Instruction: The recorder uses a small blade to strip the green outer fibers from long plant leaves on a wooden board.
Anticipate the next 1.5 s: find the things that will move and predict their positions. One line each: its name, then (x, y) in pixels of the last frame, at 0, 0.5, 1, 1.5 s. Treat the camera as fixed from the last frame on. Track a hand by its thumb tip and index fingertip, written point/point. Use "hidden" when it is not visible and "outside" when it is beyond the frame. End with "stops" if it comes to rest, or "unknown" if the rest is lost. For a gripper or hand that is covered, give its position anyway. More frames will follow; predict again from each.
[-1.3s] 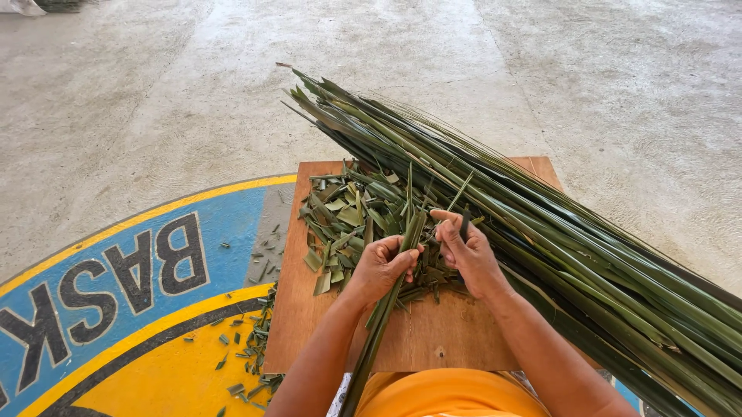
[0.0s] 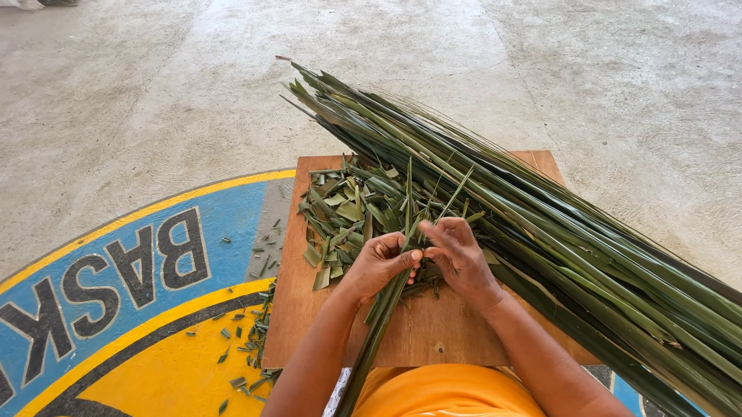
small dark blade: hidden (520, 210) (454, 213) (467, 222)
left hand: (417, 253)/(412, 257) (412, 244)/(412, 251) (419, 251)/(408, 257) (401, 232)/(405, 241)
right hand: (426, 252)/(425, 221) (490, 211)/(491, 193) (424, 219)/(431, 206) (449, 218)/(444, 226)

